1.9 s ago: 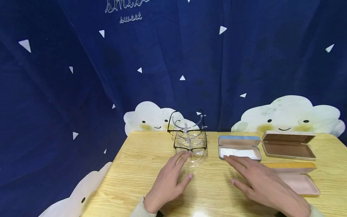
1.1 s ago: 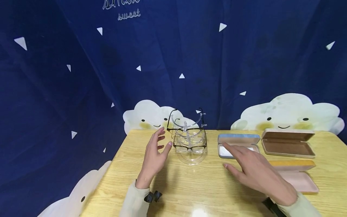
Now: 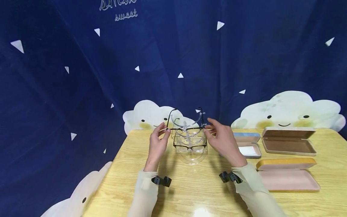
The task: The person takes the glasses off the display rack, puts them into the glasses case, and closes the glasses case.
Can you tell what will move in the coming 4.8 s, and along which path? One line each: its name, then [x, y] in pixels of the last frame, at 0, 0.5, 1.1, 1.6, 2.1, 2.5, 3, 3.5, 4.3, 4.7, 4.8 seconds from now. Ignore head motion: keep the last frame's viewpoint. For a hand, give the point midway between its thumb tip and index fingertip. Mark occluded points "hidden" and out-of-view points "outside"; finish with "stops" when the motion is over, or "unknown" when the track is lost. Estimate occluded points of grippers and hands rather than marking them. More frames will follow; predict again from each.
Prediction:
black browline glasses: [185, 129] [185, 129] [185, 129] [188, 134] [200, 143] [202, 143] stops
left hand: [168, 126] [170, 126] [169, 126] [170, 130] [180, 137] [182, 138] stops
right hand: [207, 124] [203, 124] [202, 124] [205, 128] [219, 137] [221, 137] [222, 139] [221, 140] stops

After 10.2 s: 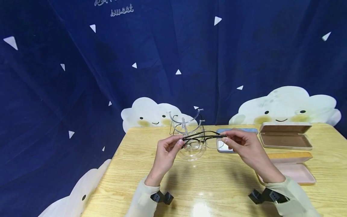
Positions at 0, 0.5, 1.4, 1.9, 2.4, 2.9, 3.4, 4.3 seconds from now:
black browline glasses: [203, 139] [203, 139] [203, 140] [203, 141] [206, 144] [221, 153] [233, 159] [259, 169]
left hand: [186, 140] [186, 140] [186, 140] [186, 140] [190, 143] [204, 153] [215, 160] [240, 168]
right hand: [222, 137] [222, 137] [222, 137] [222, 137] [226, 139] [240, 147] [252, 154] [278, 164]

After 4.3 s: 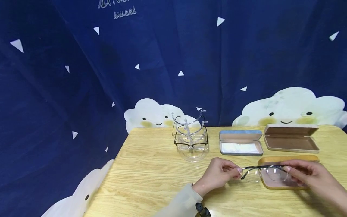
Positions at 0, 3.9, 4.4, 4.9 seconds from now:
black browline glasses: [263, 172] [287, 176] [287, 176] hidden
left hand: [243, 171] [265, 162] [266, 165] [267, 172]

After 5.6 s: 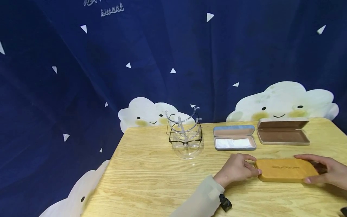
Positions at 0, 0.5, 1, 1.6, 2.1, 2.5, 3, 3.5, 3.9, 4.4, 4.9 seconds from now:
orange glasses case: [286, 170] [295, 172] [292, 173] stops
thin metal-frame glasses: [184, 134] [184, 134] [184, 134] [184, 134] [184, 134] [184, 134] [184, 134] [184, 135] [184, 137] [185, 143] [189, 148]
left hand: [262, 166] [269, 169] [252, 160] [204, 149] [174, 140] [165, 134] [168, 132] [169, 132] [170, 134] [171, 137] [173, 143]

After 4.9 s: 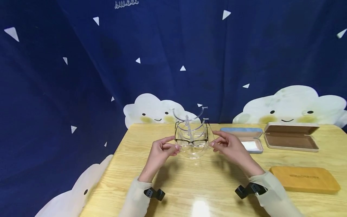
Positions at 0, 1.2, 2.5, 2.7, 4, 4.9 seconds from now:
thin metal-frame glasses: [195, 148] [207, 156] [233, 149] [232, 150] [229, 153] [229, 153]
left hand: [179, 141] [189, 149] [214, 140] [214, 141] [211, 144] [211, 144]
right hand: [212, 137] [226, 144] [256, 143] [255, 144] [249, 152] [250, 154]

